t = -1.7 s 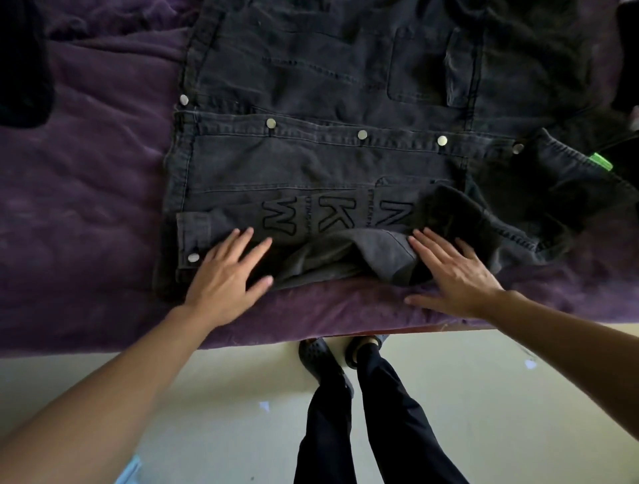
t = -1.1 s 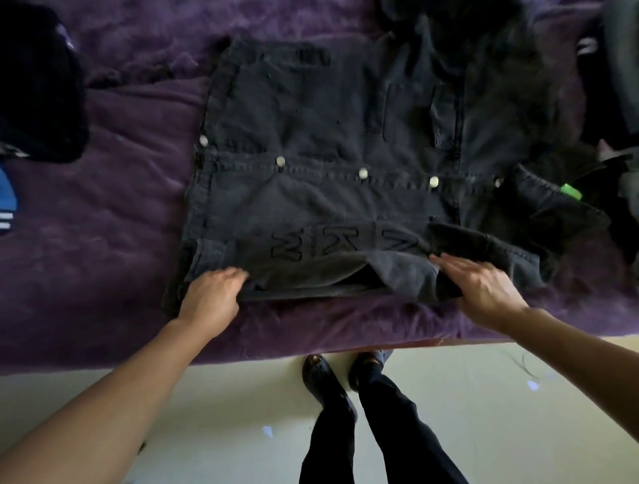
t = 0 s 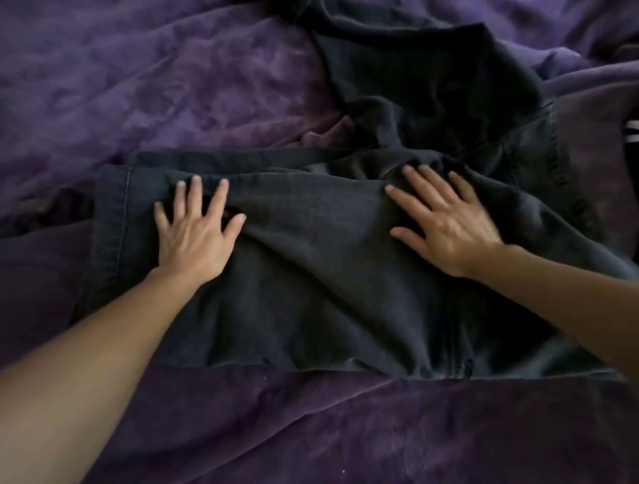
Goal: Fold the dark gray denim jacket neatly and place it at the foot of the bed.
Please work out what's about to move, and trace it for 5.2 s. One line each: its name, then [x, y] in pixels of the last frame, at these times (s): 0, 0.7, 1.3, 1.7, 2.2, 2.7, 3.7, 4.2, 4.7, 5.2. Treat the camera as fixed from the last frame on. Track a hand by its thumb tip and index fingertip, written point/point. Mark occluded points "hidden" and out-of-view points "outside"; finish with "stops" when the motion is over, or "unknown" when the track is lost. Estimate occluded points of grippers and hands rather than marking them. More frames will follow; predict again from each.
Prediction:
dark gray denim jacket: [349, 259] [356, 252] [352, 271] [354, 273] [327, 279] [338, 273] [321, 282] [295, 304] [269, 261] [270, 268]
left hand: [241, 216]/[223, 183] [244, 210]/[223, 180] [237, 133]/[196, 118] [147, 270]/[87, 238] [113, 239]/[109, 272] [174, 274]/[155, 241] [385, 343]/[424, 303] [240, 284]/[262, 277] [297, 316]/[292, 271] [301, 275]/[313, 246]
right hand: [396, 228]/[394, 189] [394, 67]/[396, 35] [395, 322]/[388, 271] [425, 339]/[416, 315] [439, 300]/[436, 300] [421, 326]/[414, 292] [630, 331]/outside [390, 352]/[411, 267] [337, 303]/[325, 259] [370, 284]/[374, 258]

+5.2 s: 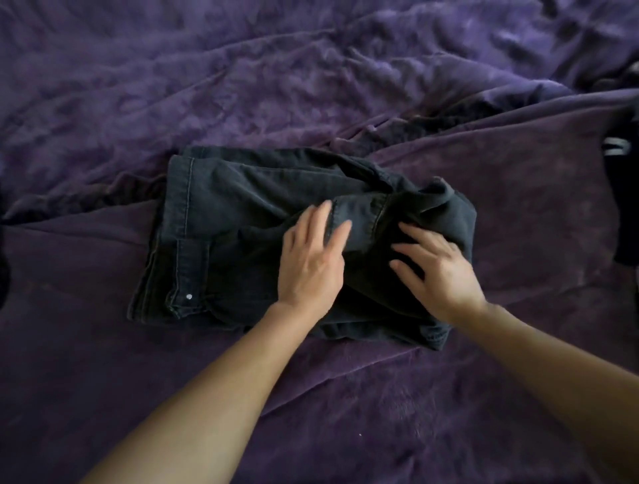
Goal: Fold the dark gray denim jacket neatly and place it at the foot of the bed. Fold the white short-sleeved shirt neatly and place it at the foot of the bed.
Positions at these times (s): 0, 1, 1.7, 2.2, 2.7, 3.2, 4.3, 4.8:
dark gray denim jacket: [305, 245] [156, 255] [182, 242] [192, 240] [358, 385] hidden outside hidden
left hand: [331, 251]/[342, 228] [62, 261]/[83, 255] [198, 199]/[186, 205] [193, 193]/[166, 176] [273, 259]/[246, 243] outside outside unknown
right hand: [391, 260]/[393, 240] [184, 224]/[191, 211] [224, 215]/[232, 177] [260, 233]/[299, 201] [387, 316]/[435, 257] outside outside unknown

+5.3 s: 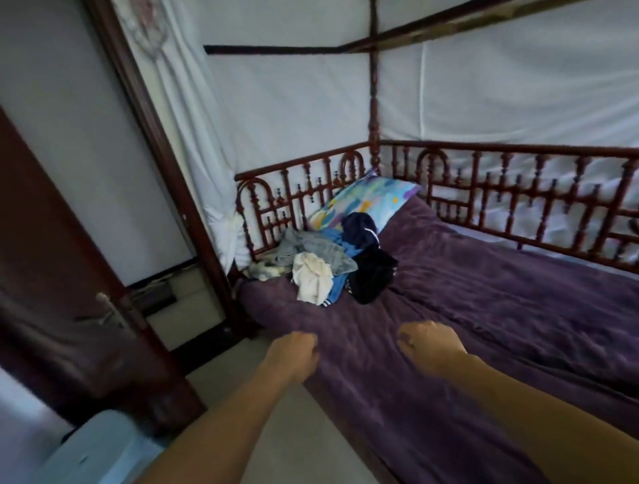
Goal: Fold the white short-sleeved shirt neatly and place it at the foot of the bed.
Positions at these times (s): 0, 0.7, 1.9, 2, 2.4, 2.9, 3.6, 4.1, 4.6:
white short-sleeved printed shirt: [313, 276] [313, 276] [313, 276] [306, 279] [295, 280] [312, 262] [359, 235] [339, 228] [345, 224]
left hand: [317, 352]/[314, 348] [258, 284]/[257, 287] [269, 265]/[270, 267] [270, 266]/[271, 268] [274, 264]/[277, 263] [297, 264]/[297, 265] [332, 198]/[330, 205] [345, 175]/[330, 175] [322, 224]/[337, 222]
right hand: [398, 336]/[401, 339] [313, 283]/[317, 287] [309, 267]/[319, 253] [310, 270]/[317, 258] [300, 276]/[299, 278] [315, 238]/[307, 233] [422, 258]/[415, 253] [395, 226]/[390, 231] [367, 177]/[364, 180]

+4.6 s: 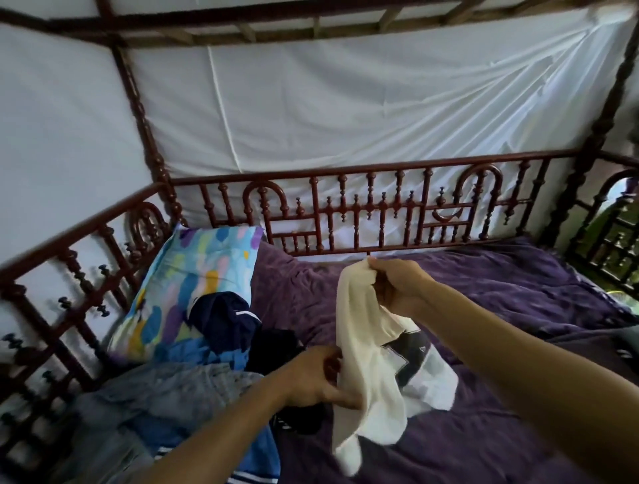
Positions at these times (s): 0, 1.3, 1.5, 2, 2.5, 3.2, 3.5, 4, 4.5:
white short-sleeved printed shirt: [379, 369] [301, 342] [311, 369] [374, 347] [375, 375] [408, 342] [493, 412] [583, 435] [549, 445]
left hand: [364, 408]/[360, 374] [265, 222]/[253, 219] [230, 257]/[242, 256] [351, 363]/[350, 330] [362, 318]/[355, 291] [341, 206]/[329, 219] [457, 252]/[449, 256] [593, 339]/[587, 341] [463, 391]/[458, 390]
right hand: [363, 261]/[358, 268] [386, 318]/[381, 326] [346, 306]/[351, 281] [361, 274]/[358, 288] [478, 305]/[473, 308] [496, 322]/[465, 326] [604, 401]/[598, 432] outside [588, 413]/[582, 405]

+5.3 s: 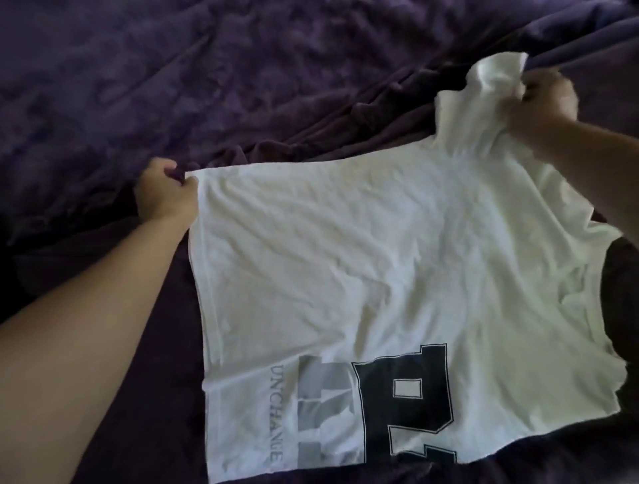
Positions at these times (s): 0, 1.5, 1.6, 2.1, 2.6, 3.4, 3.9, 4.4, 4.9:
white short-sleeved printed shirt: [399, 279] [402, 358] [397, 334] [403, 355] [404, 388] [396, 264] [402, 259] [380, 272] [351, 285]
left hand: [189, 177]/[178, 167] [231, 433]/[217, 406] [247, 435]/[226, 401] outside outside [243, 246]/[233, 228] [268, 252]/[250, 234] [457, 261]/[474, 244] [336, 294]/[342, 278]
right hand: [509, 102]/[509, 101] [462, 442]/[462, 420] [453, 464]/[453, 409] outside outside [496, 108]/[513, 92] [524, 180]/[522, 174] [562, 235]/[598, 213] [445, 255]/[451, 244]

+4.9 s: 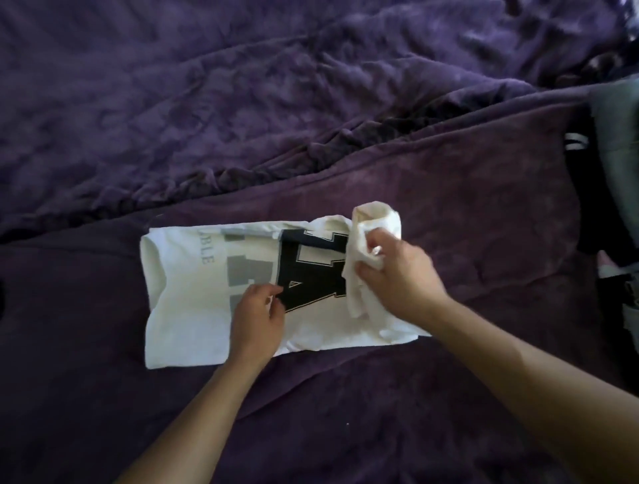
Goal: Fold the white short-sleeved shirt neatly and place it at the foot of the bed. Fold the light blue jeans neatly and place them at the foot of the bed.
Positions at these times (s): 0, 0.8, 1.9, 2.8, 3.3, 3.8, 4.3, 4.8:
white short-sleeved printed shirt: [285, 289] [254, 293] [168, 304] outside hidden hidden outside outside
left hand: [274, 299]/[283, 286] [291, 310]/[301, 288] [189, 249]/[170, 211] outside outside outside outside outside
right hand: [356, 264]/[362, 255] [340, 276]/[355, 276] [223, 259]/[237, 207] outside unknown

